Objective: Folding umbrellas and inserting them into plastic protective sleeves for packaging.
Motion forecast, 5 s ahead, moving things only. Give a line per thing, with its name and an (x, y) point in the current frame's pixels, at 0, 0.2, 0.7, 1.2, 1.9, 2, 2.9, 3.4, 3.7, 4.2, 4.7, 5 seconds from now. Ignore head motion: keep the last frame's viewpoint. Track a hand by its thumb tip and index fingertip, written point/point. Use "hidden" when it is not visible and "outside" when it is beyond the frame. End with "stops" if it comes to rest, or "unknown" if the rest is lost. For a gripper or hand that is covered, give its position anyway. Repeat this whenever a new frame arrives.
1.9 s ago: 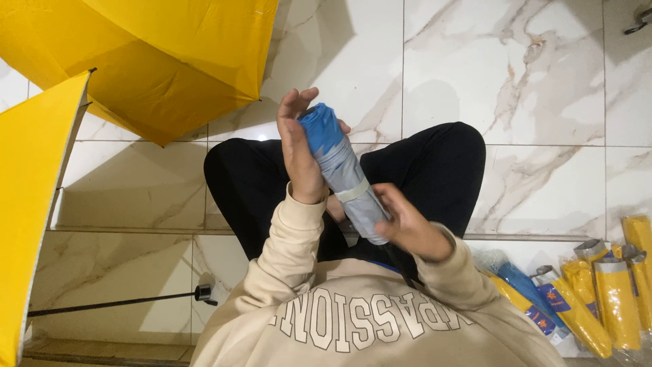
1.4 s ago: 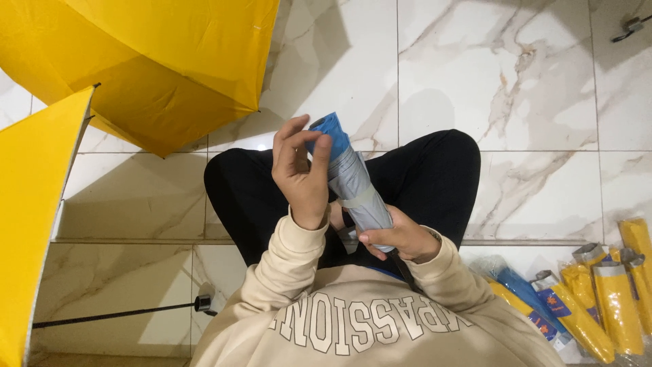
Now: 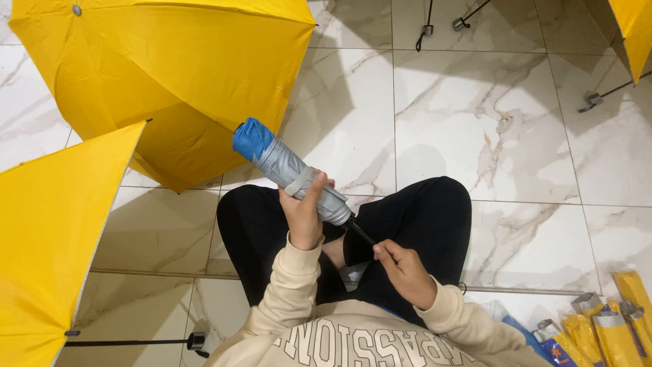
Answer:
folded blue and silver umbrella: (293, 175) (287, 176) (259, 168) (240, 182) (310, 211) (321, 216) (456, 176) (516, 209) (512, 223) (508, 235) (448, 195) (395, 199)
blue fabric umbrella sleeve with tag: (525, 334) (525, 334) (525, 334) (525, 334) (525, 334) (525, 334) (525, 334) (525, 334) (525, 334) (550, 228) (511, 143) (436, 134)
clear printed plastic sleeve: (506, 320) (506, 320) (506, 320) (506, 320) (506, 320) (506, 320) (506, 320) (506, 320) (506, 320) (505, 235) (466, 167) (400, 161)
left hand: (324, 175)/(309, 172) (325, 190)/(314, 174) (308, 188)/(298, 183) (282, 174)/(272, 178) (363, 211)/(348, 212) (371, 219)/(355, 220) (456, 210)/(448, 204) (515, 230)/(503, 217) (487, 228)/(488, 218) (470, 243)/(473, 228) (434, 222)/(435, 191) (371, 211)/(378, 191)
right hand: (377, 249)/(374, 261) (368, 252)/(371, 272) (374, 245)/(364, 247) (518, 207)/(483, 177) (460, 210)/(440, 173) (454, 220)/(433, 173) (459, 169)/(453, 160) (530, 194)/(519, 195) (529, 206)/(507, 217) (516, 209)/(498, 229) (434, 184)/(440, 183) (386, 196)/(391, 184)

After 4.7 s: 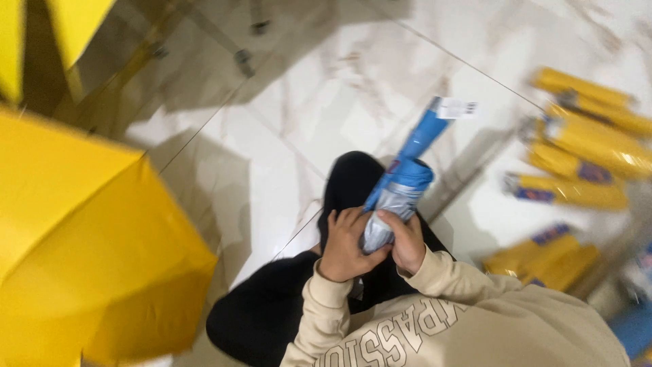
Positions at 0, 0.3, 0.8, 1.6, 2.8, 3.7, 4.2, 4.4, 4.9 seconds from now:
folded blue and silver umbrella: (393, 209) (351, 237) (314, 260) (326, 292) (347, 300) (329, 302) (315, 332) (309, 338) (301, 300)
blue fabric umbrella sleeve with tag: (410, 151) (321, 202) (224, 302) (186, 331) (177, 325) (168, 339) outside outside (189, 339)
clear printed plastic sleeve: (399, 165) (313, 223) (214, 308) (163, 333) (184, 341) (172, 341) (164, 346) (175, 345) (214, 312)
left hand: (389, 252)/(377, 217) (327, 275)/(324, 252) (243, 283)/(208, 291) (185, 283)/(171, 273) (225, 291)/(216, 248) (259, 275)/(242, 239) (231, 284)/(213, 260) (242, 281)/(228, 257) (271, 267)/(268, 247)
right hand: (374, 209)/(382, 199) (340, 242)/(341, 222) (313, 277)/(289, 236) (332, 309)/(299, 272) (367, 322)/(310, 267) (337, 301)/(290, 281) (328, 330)/(275, 319) (321, 336)/(273, 332) (302, 304)/(265, 273)

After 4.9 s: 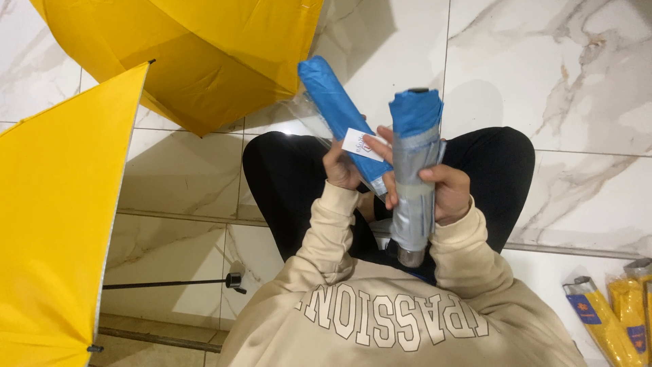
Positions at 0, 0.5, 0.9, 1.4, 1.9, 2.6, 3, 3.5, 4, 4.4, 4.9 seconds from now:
folded blue and silver umbrella: (415, 175) (422, 181) (428, 181) (426, 189) (418, 181) (419, 182) (428, 187) (442, 167) (453, 183) (450, 202) (456, 230)
blue fabric umbrella sleeve with tag: (344, 122) (360, 124) (370, 121) (359, 141) (345, 129) (326, 118) (316, 105) (322, 80) (346, 61) (342, 64) (327, 95)
clear printed plastic sleeve: (321, 131) (330, 127) (338, 127) (328, 132) (320, 135) (311, 130) (303, 127) (303, 106) (315, 79) (307, 86) (297, 123)
left hand: (346, 138)/(347, 118) (363, 140)/(355, 115) (370, 140)/(364, 115) (349, 135)/(353, 112) (343, 141)/(347, 111) (332, 133)/(334, 105) (325, 123)/(318, 92) (341, 96)/(323, 71) (359, 80)/(346, 50) (359, 95)/(350, 58) (339, 128)/(330, 91)
right hand: (425, 177)/(379, 128) (404, 200)/(397, 162) (414, 195)/(405, 168) (413, 205)/(401, 181) (412, 204)/(396, 171) (405, 201)/(400, 159) (418, 202)/(431, 154) (426, 189)/(438, 132) (440, 203)/(426, 145) (436, 223)/(420, 163) (443, 252)/(441, 186)

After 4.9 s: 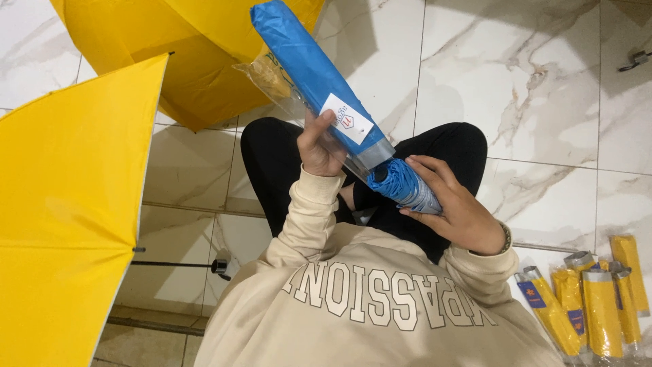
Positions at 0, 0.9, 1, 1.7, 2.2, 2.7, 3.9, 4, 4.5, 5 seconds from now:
folded blue and silver umbrella: (416, 194) (413, 198) (413, 194) (404, 150) (400, 135) (404, 145) (410, 153) (413, 151) (413, 144) (414, 138)
blue fabric umbrella sleeve with tag: (321, 87) (319, 98) (324, 93) (326, 64) (324, 50) (324, 50) (327, 43) (328, 41) (330, 38) (330, 46)
clear printed plastic sleeve: (295, 107) (302, 136) (306, 130) (310, 99) (308, 86) (306, 84) (292, 57) stops
left hand: (329, 112)/(323, 85) (339, 140)/(322, 92) (339, 132)/(323, 89) (343, 97)/(325, 70) (341, 85)/(324, 62) (345, 91)/(326, 63) (338, 97)/(333, 40) (337, 99)/(335, 42) (333, 105)/(342, 31) (323, 80)/(335, 43)
right hand: (406, 212)/(405, 159) (403, 215)/(416, 164) (403, 210)/(414, 159) (395, 166)/(400, 118) (394, 155)/(392, 108) (399, 161)/(395, 117) (400, 169)/(381, 147) (401, 167)/(380, 150) (404, 162)/(386, 136) (402, 156)/(384, 132)

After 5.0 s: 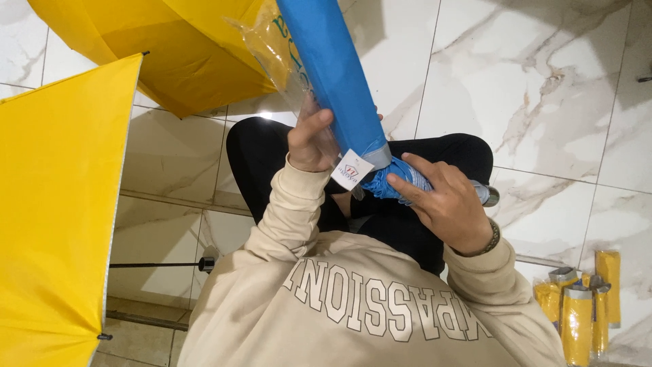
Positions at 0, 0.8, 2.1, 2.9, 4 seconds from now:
folded blue and silver umbrella: (420, 183) (411, 181) (399, 186) (396, 180) (389, 159)
blue fabric umbrella sleeve with tag: (334, 73) (386, 72) (346, 103) (372, 101) (378, 81)
clear printed plastic sleeve: (293, 87) (323, 112) (318, 147) (352, 129) (378, 139)
left hand: (323, 119)/(339, 67) (358, 144)/(356, 95) (366, 150)/(342, 127) (363, 130)/(364, 127) (375, 125)/(372, 119)
right hand: (405, 197)/(388, 175) (398, 191)/(403, 142) (391, 185)/(399, 136) (385, 173)/(405, 134) (378, 152)/(404, 114)

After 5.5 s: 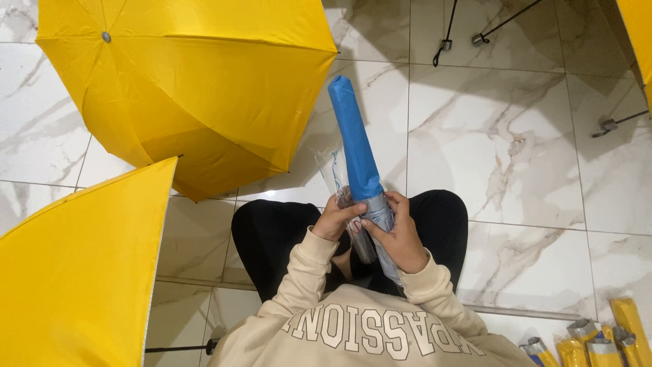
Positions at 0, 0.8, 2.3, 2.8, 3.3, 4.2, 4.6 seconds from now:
folded blue and silver umbrella: (381, 229) (379, 235) (372, 211) (374, 201) stops
blue fabric umbrella sleeve with tag: (357, 143) (354, 154) (335, 114) (319, 109) (331, 115) (321, 115) (326, 119)
clear printed plastic sleeve: (343, 199) (344, 192) (335, 177) (327, 171) (336, 179) (331, 179) (331, 181)
left hand: (371, 206)/(365, 190) (377, 202)/(371, 191) (360, 172)/(357, 153) (358, 168)/(352, 147) (366, 179)/(365, 159) (360, 168)/(353, 150) (363, 174)/(358, 156)
right hand: (363, 221)/(385, 193) (362, 221)/(388, 197) (379, 219)/(365, 230) (390, 215)/(382, 223) (394, 210)/(382, 232) (386, 239)/(394, 221) (395, 230)/(391, 232)

